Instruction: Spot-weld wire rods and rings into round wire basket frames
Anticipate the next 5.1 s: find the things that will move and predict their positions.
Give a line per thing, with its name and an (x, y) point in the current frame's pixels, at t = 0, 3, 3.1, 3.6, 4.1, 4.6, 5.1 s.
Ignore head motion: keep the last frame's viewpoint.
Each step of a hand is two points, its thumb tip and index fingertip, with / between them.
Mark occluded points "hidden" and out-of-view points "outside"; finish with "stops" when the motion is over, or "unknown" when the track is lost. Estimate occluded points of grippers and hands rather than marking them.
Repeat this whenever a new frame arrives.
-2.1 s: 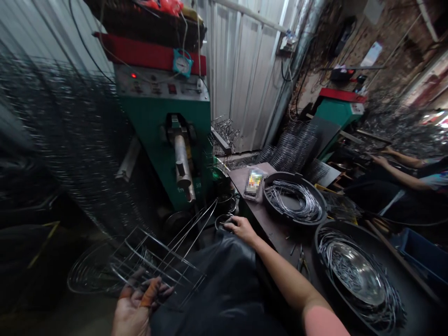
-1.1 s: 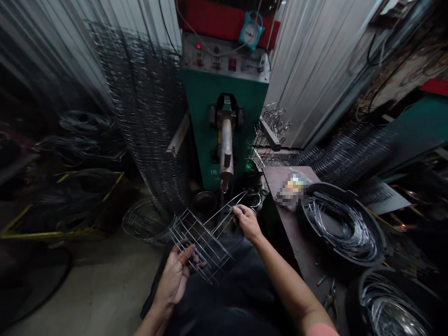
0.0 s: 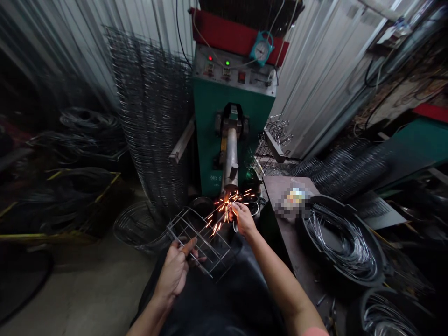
round wire basket frame: (205, 238) (197, 264) (198, 261) (193, 269) (196, 253) (198, 242) (203, 236)
short wire rod: hidden outside (385, 335) (236, 236) (233, 221) (230, 212) (231, 205)
left hand: (196, 241)/(187, 237) (188, 284)/(179, 277) (187, 280)/(179, 272) (177, 286)/(171, 273) (178, 261)/(177, 252) (183, 249)/(179, 243) (184, 242)/(181, 238)
right hand: (230, 201)/(229, 207) outside (383, 331)/outside (234, 234)/(234, 241) (233, 218)/(232, 225) (230, 209)/(230, 215) (230, 202)/(231, 207)

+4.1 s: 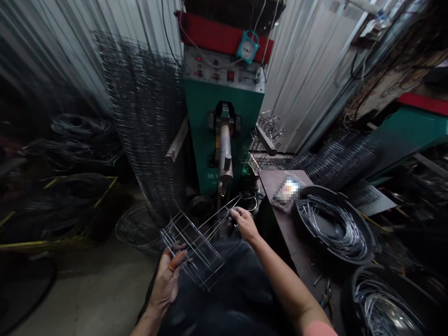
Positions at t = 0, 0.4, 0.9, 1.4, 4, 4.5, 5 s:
round wire basket frame: (197, 243) (199, 233) (203, 228) (202, 230) hidden hidden hidden
curved wire basket frame: hidden hidden hidden hidden (141, 227) (151, 231) (168, 239)
short wire rod: (230, 212) (228, 204) (228, 199) hidden hidden hidden hidden
left hand: (182, 251)/(180, 244) (185, 241)/(182, 237) (186, 234)/(183, 232) (191, 235)/(185, 234) (147, 245)/(146, 242) unknown
right hand: (230, 210)/(230, 217) (228, 201)/(228, 207) (227, 195)/(228, 201) (226, 237)/(223, 239) (244, 236)/(245, 234) (243, 234)/(242, 234) (246, 227)/(244, 223)

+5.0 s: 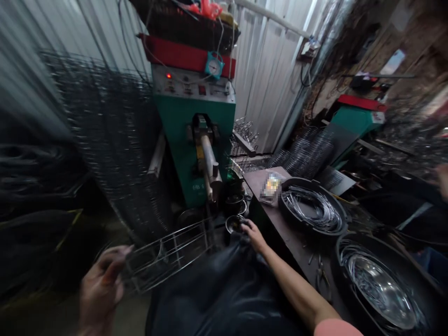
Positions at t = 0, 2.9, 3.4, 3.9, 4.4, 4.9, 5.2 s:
curved wire basket frame: (168, 255) hidden (226, 271) (223, 280) (212, 272) (204, 238) (208, 228)
bent wire ring: hidden (298, 203) (328, 189) (311, 195) (281, 204) (235, 220) (233, 208)
right hand: (242, 226)/(239, 223) (299, 208)/(300, 208) (336, 185)/(335, 188) unknown

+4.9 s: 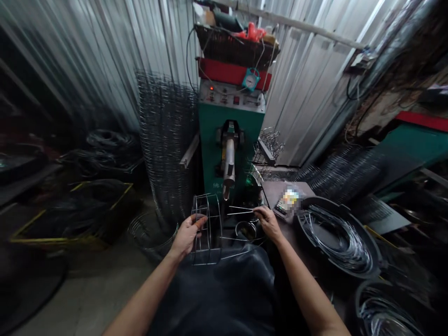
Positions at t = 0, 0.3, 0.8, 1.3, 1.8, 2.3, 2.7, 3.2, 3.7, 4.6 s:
curved wire basket frame: (207, 229) (213, 222) (214, 220) (214, 217) (214, 218) (214, 219) (213, 219) (217, 223) (215, 219) (216, 212)
bent wire ring: (239, 222) (241, 211) (237, 210) (237, 209) (236, 208) (237, 207) (238, 207) (243, 213) (241, 210) (236, 203)
left hand: (208, 217)/(205, 217) (214, 211)/(210, 213) (216, 207)/(212, 209) (216, 205)/(213, 206) (217, 202)/(212, 204) (217, 203)/(213, 204) (217, 203)/(212, 204) (219, 209)/(214, 210) (216, 207)/(211, 208) (217, 198)/(212, 200)
right hand: (255, 212)/(251, 212) (255, 203)/(251, 202) (249, 205)/(245, 206) (248, 202)/(245, 203) (247, 200)/(245, 201) (248, 199)/(245, 200) (251, 202)/(249, 200) (262, 216)/(259, 207) (257, 217)/(253, 214) (246, 200)/(243, 201)

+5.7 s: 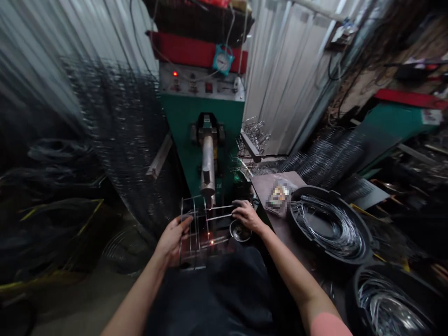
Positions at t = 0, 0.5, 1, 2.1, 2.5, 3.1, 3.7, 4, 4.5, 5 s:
curved wire basket frame: (195, 233) (175, 288) (185, 297) (196, 261) (199, 256) (198, 258) (200, 237) (201, 232) stops
bent wire ring: (222, 219) (229, 235) (226, 257) (227, 245) (225, 237) (222, 241) (219, 223) (220, 218) stops
left hand: (195, 218)/(191, 219) (149, 258)/(153, 254) (155, 270)/(173, 267) (197, 276)/(189, 266) (197, 249)/(192, 246) (201, 255)/(191, 250) (201, 228)/(191, 226) (202, 221)/(193, 221) (201, 217)/(194, 218) (202, 215)/(195, 218)
right hand: (233, 215)/(231, 215) (263, 248)/(254, 244) (265, 270)/(257, 258) (240, 239)/(245, 240) (235, 229)/(235, 223) (232, 229)/(234, 230) (225, 213)/(229, 216) (224, 208)/(229, 212) (224, 204)/(228, 207) (225, 205)/(227, 205)

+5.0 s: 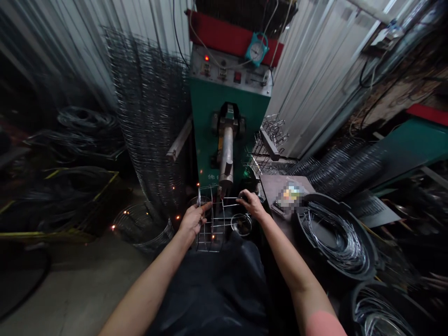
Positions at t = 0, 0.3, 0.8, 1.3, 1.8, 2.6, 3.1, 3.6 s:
curved wire basket frame: (211, 219) (210, 220) (213, 220) (211, 216) (212, 214) (212, 211) (207, 217) (201, 263)
bent wire ring: (230, 207) (230, 207) (232, 208) (232, 205) (231, 204) (231, 200) (232, 208) (208, 265)
left hand: (214, 204)/(206, 205) (215, 204)/(207, 205) (215, 203)/(207, 205) (215, 202)/(207, 202) (214, 200)/(206, 201) (213, 195)/(204, 198) (202, 213)/(197, 215) (147, 225)/(149, 214)
right hand: (236, 198)/(238, 199) (236, 203)/(237, 204) (236, 201)/(237, 203) (237, 201)/(238, 203) (233, 199)/(235, 202) (232, 195)/(235, 198) (239, 213)/(240, 204) (237, 224)/(238, 219)

